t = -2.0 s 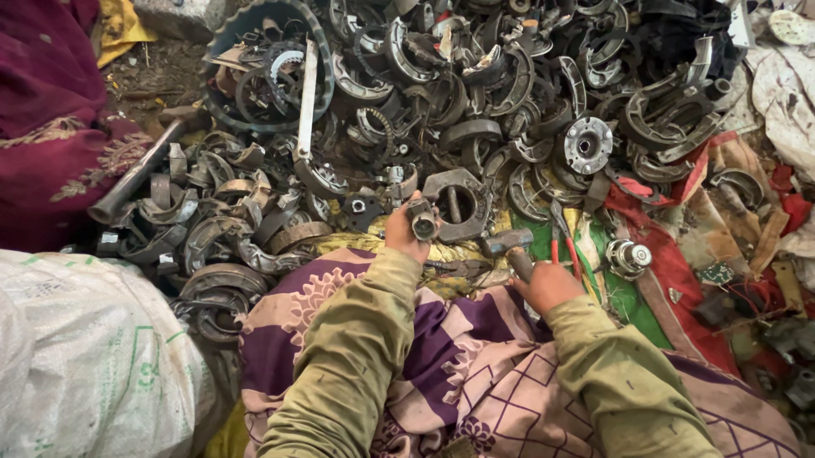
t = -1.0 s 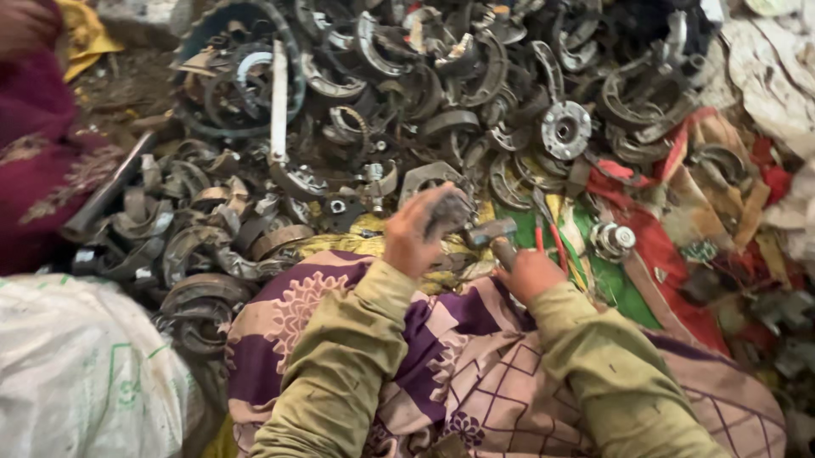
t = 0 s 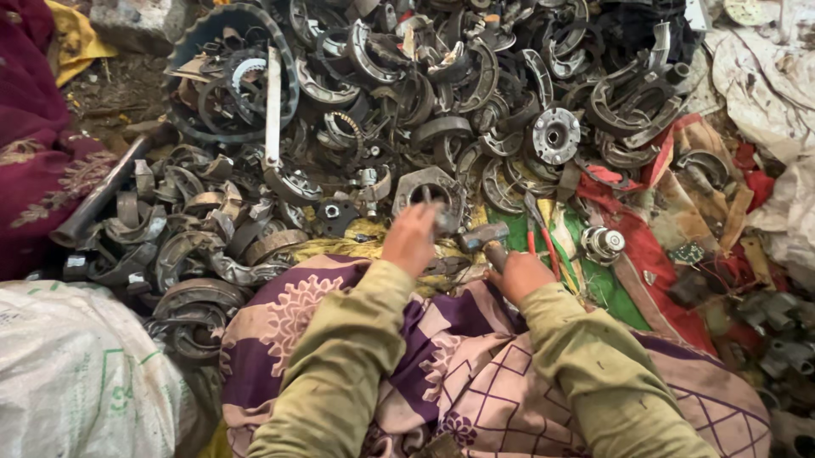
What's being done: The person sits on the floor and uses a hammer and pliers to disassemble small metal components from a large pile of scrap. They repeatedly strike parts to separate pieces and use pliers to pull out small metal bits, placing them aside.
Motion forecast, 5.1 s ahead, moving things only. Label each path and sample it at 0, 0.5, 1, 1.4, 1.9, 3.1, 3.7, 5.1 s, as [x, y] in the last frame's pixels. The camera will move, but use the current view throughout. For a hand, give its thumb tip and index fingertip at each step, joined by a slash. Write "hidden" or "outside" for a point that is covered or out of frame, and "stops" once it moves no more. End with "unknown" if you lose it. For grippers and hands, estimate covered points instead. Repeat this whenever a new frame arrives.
small grey metal housing with cylindrical end: [443, 221] [455, 222] [467, 232] [464, 228] [435, 236] [426, 233] [427, 234] [432, 228]
hammer with brown handle: [494, 252] [491, 247] [493, 239] [493, 239] [499, 256] [465, 243] [517, 222] [728, 212]
left hand: [433, 224]/[444, 199] [449, 223]/[445, 199] [451, 221]/[452, 195] [468, 237]/[474, 234] [442, 267]/[428, 245] [408, 245]/[405, 242] [406, 239]/[406, 242] [411, 237]/[411, 240]
right hand: [487, 274]/[513, 268] [478, 260]/[494, 245] [462, 259]/[475, 235] [462, 258]/[458, 245] [499, 294]/[526, 275] [459, 264]/[478, 265] [489, 251]/[501, 245] [526, 244]/[543, 238]

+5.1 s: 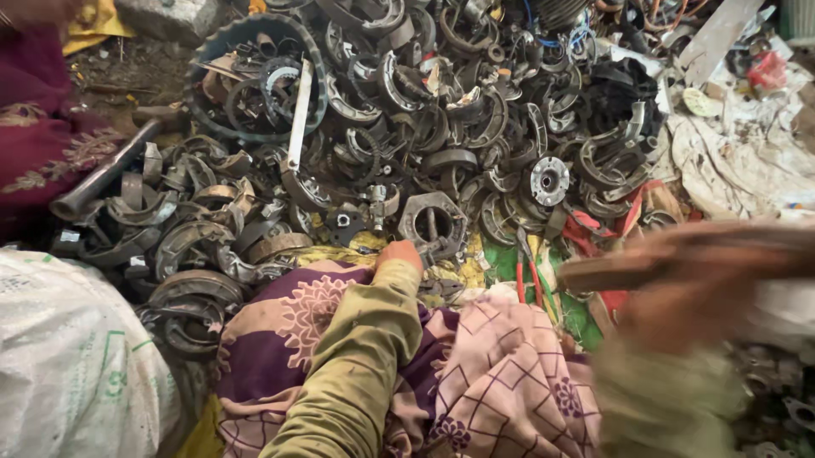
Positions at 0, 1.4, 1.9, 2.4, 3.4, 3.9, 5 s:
hammer with brown handle: [700, 257] [762, 264] [488, 250] [728, 263] [484, 254] [570, 260] [503, 273]
left hand: [409, 254]/[407, 257] [414, 255]/[411, 254] [413, 254]/[411, 254] [416, 257]/[411, 256] [420, 257]/[409, 256] [427, 262]/[409, 242] [448, 268]/[430, 245]
right hand: [526, 269]/[539, 266] [637, 260]/[641, 258] [484, 268]/[496, 273] [504, 279]/[523, 281] [476, 274]/[487, 287] [555, 266]/[545, 281] [481, 298]/[509, 288]

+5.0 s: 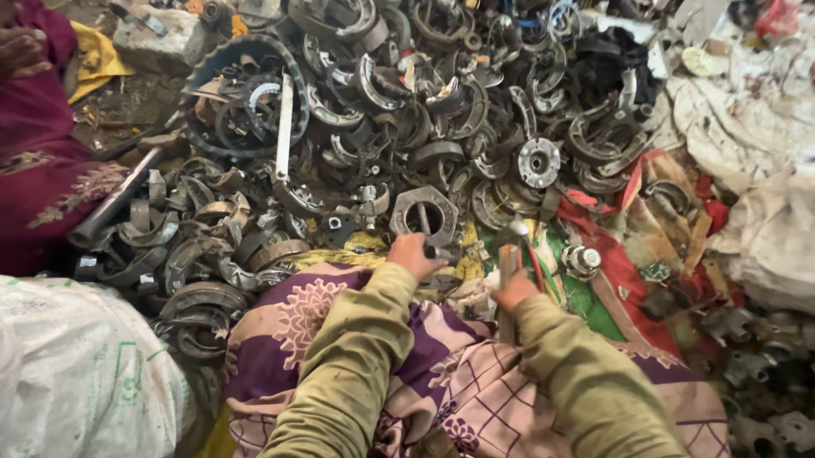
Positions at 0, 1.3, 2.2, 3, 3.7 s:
small grey metal housing with cylindrical end: [438, 253] outside outside [402, 438] [395, 412]
hammer with brown handle: [509, 261] [484, 317] [480, 304] stops
left hand: [449, 261]/[431, 240] outside outside [386, 400]/[397, 423] [383, 379]/[401, 403]
right hand: [489, 288]/[518, 275] [468, 362]/[493, 321] [470, 345]/[486, 316] [475, 323]/[485, 310] [486, 315]/[496, 307]

